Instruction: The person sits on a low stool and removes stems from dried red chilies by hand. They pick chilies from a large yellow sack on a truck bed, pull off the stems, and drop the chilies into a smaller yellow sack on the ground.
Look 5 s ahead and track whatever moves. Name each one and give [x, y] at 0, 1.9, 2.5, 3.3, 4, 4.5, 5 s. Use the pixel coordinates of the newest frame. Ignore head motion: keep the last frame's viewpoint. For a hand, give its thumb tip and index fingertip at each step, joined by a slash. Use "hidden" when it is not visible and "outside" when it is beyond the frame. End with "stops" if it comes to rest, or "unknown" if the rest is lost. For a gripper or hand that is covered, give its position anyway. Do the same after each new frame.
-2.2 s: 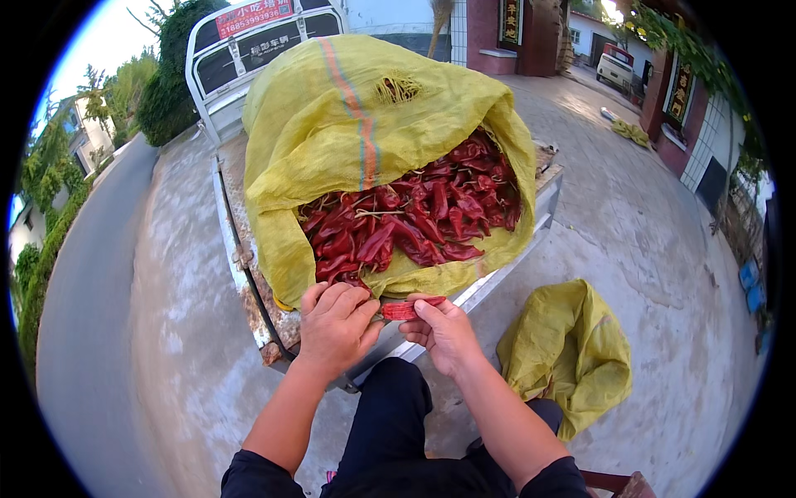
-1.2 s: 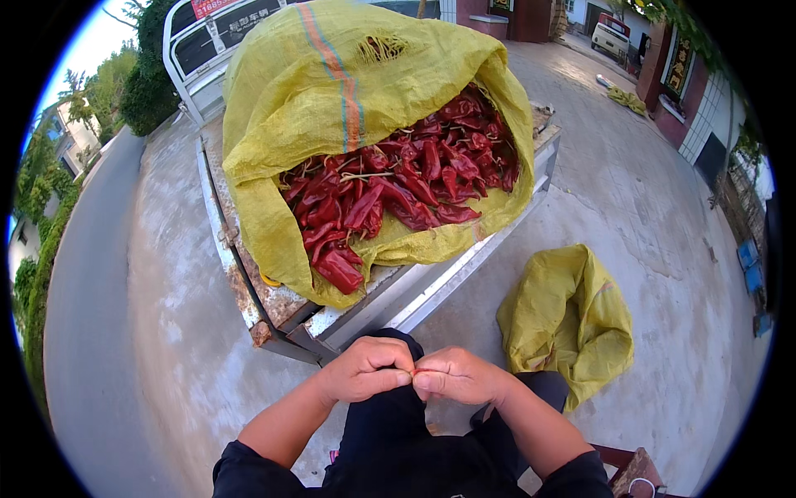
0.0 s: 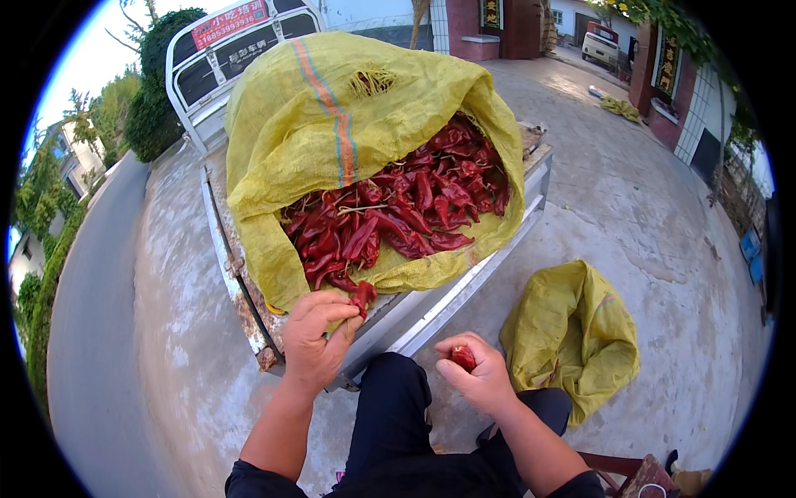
dried red chili: hidden hidden [450, 381] [457, 408] [498, 392] [523, 388] [512, 376]
left hand: [354, 321]/[350, 315] [338, 256]/[329, 242] [438, 386]/[438, 377] [444, 408]/[431, 417] [473, 387]/[465, 403] [476, 384]/[464, 383] [440, 252]/[441, 245]
right hand: [436, 368]/[439, 346] [514, 373]/[518, 360] [448, 379]/[451, 356] [444, 420]/[451, 413] [483, 395]/[484, 412] [508, 390]/[505, 405] [500, 378]/[494, 389]

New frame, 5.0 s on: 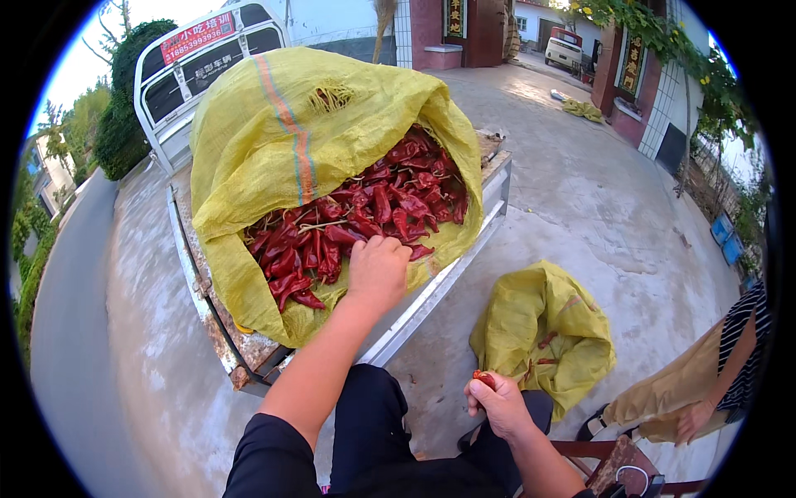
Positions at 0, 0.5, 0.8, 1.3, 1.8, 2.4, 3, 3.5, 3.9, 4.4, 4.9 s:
dried red chili: [484, 380] [481, 380] [469, 366] [473, 384] [469, 402] [485, 397] [570, 335] hidden hidden hidden hidden
dried red chili: [419, 251] [427, 246] [455, 323] [448, 383] [453, 409] [466, 414] [584, 341] hidden hidden hidden hidden
dried red chili: hidden hidden hidden hidden hidden hidden hidden hidden hidden [385, 314] [419, 368]
long pale chili stem: [323, 225] [323, 225] [323, 225] [323, 225] [323, 225] [323, 225] [323, 225] [323, 225] [323, 233] [395, 305] [435, 365]
left hand: [404, 263]/[405, 256] [403, 254]/[404, 250] [424, 334]/[431, 327] [430, 400]/[426, 385] [440, 428]/[423, 430] [442, 414]/[434, 432] [425, 390]/[423, 372] [355, 256]/[361, 249] [337, 277]/[343, 271] [397, 367]/[406, 362] [402, 380]/[397, 373]
right hand: [473, 383]/[467, 393] [466, 386]/[464, 392] [453, 363]/[461, 342] [452, 394]/[452, 381] [442, 434]/[444, 422] [470, 398]/[467, 418] [582, 333]/[584, 332] [541, 343]/[537, 341] [503, 349]/[496, 348] [385, 322]/[374, 314] [420, 383]/[410, 365]

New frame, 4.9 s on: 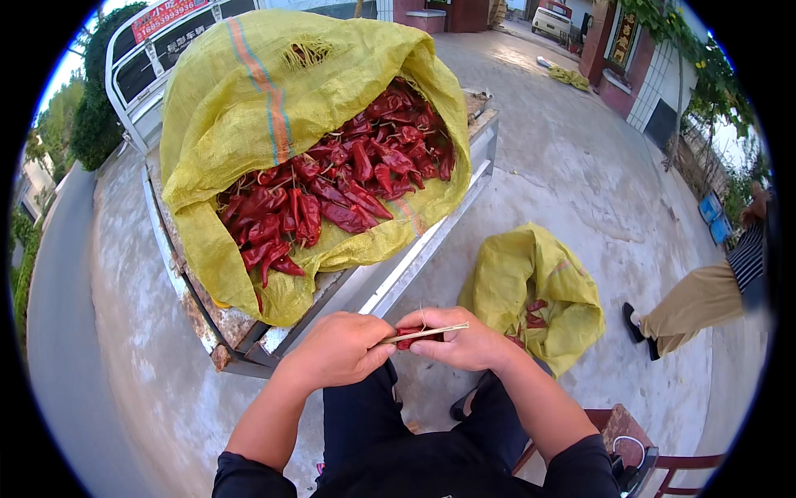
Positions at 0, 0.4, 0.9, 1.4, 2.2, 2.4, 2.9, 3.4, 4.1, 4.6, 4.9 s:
dried red chili: [408, 336] [428, 362] [497, 340] [485, 356] [503, 352] [508, 350] [520, 347] hidden hidden hidden hidden
dried red chili: hidden hidden hidden hidden [428, 345] [436, 363] [526, 313] hidden hidden hidden hidden
dried red chili: hidden hidden hidden hidden hidden hidden hidden hidden [429, 307] [430, 360] [454, 345]
left hand: [391, 350]/[385, 342] [406, 368]/[401, 383] [406, 356]/[396, 341] [333, 196]/[340, 185] [407, 350]/[399, 349] [413, 372]/[398, 370] [418, 354]/[418, 340] [369, 196]/[373, 185] [410, 336]/[407, 315] [414, 363]/[411, 362] [406, 339]/[406, 348]
right hand: [410, 352]/[398, 333] [410, 383]/[409, 376] [512, 307]/[495, 332] [486, 333]/[474, 344] [424, 359]/[431, 346] [425, 381]/[430, 371] [515, 315]/[507, 313] [508, 314]/[512, 300] [413, 311]/[410, 309] [417, 375]/[429, 369] [445, 349]/[440, 372]

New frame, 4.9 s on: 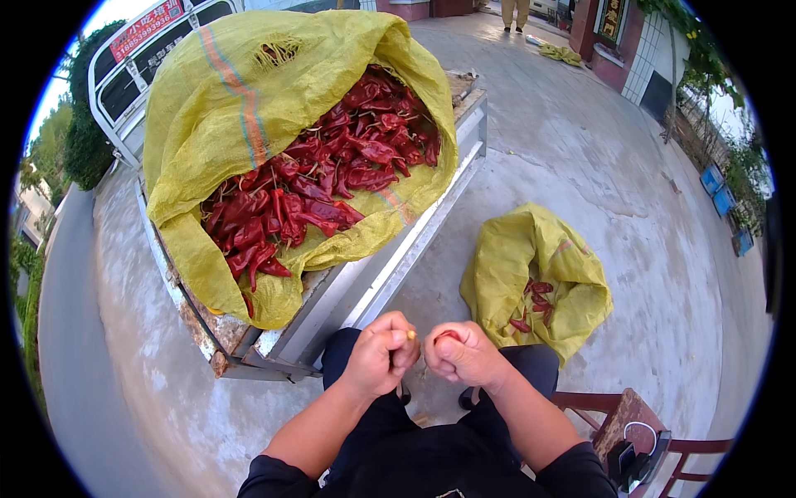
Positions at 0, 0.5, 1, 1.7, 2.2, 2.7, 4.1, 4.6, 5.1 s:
dried red chili: [448, 337] [467, 332] [442, 311] hidden hidden [541, 288] hidden hidden hidden
dried red chili: [347, 213] [352, 212] [359, 260] [423, 330] [420, 341] [551, 280] hidden hidden hidden
dried red chili: hidden hidden hidden hidden hidden hidden [407, 337] [405, 330] [455, 331]
left hand: [399, 333]/[400, 343] [329, 235]/[341, 218] [350, 275]/[347, 264] [409, 336]/[409, 328] [392, 319]/[394, 329] [364, 270]/[366, 254] [391, 346]/[394, 332] [393, 321]/[396, 322] [400, 315]/[391, 306]
right hand: [437, 343]/[435, 366] [454, 334]/[444, 332] [417, 317]/[416, 295] [404, 347]/[412, 334] [409, 354]/[415, 355] [551, 288]/[561, 268] [404, 348]/[400, 334] [398, 340]/[404, 343] [440, 329]/[429, 335]

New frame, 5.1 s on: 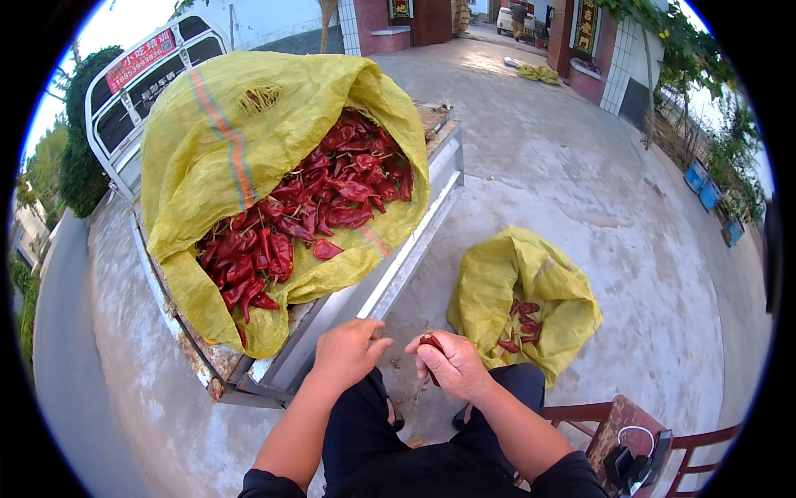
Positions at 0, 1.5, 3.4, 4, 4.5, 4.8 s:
dried red chili: [432, 352] [437, 386] [422, 369] [433, 373] hidden hidden
dried red chili: hidden [429, 350] [409, 331] [434, 336] hidden hidden
left hand: [383, 341]/[374, 333] [419, 348]/[416, 345] [389, 340]/[395, 329] [373, 318]/[377, 324] [350, 344]/[344, 343] [368, 365]/[363, 361]
right hand: [417, 351]/[408, 357] [429, 346]/[421, 359] [393, 352]/[390, 342] [409, 345]/[409, 349] [511, 306]/[521, 293] [435, 393]/[430, 386]

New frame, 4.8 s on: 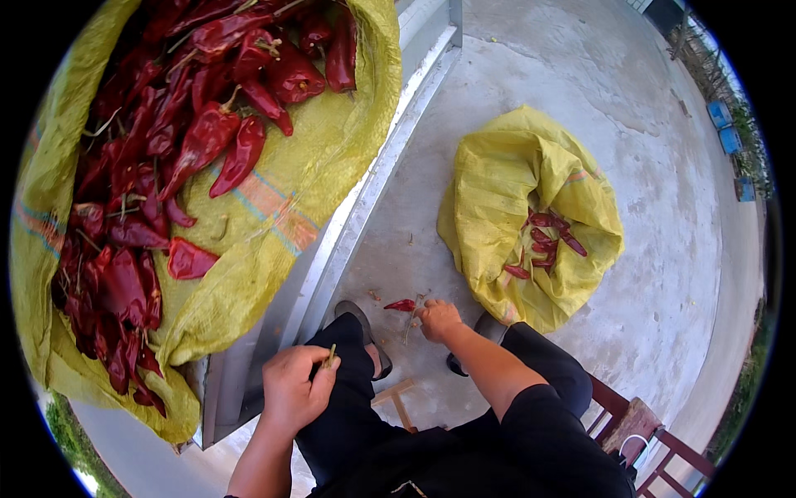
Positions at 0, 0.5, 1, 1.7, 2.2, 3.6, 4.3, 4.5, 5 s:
small dried red chili: [400, 305] [400, 309] [394, 314] [421, 415] hidden hidden hidden hidden hidden
short dried red chili: [190, 259] [190, 259] [190, 259] [190, 259] [190, 259] [194, 222] [390, 436] [399, 443] [541, 381]
left hand: [330, 362]/[322, 359] [328, 363]/[318, 358] [395, 347]/[400, 319] [394, 399]/[396, 394] [398, 421]/[387, 411] [180, 235]/[180, 212] [366, 434]/[368, 412] [379, 426]/[378, 413] [378, 403]/[374, 373]
right hand: [426, 328]/[419, 316] [412, 323]/[412, 317] [413, 321]/[403, 311] [406, 405]/[400, 379] [406, 431]/[427, 415] [465, 334]/[465, 307] [398, 425]/[382, 408] [393, 434]/[383, 417] [524, 374]/[508, 371]

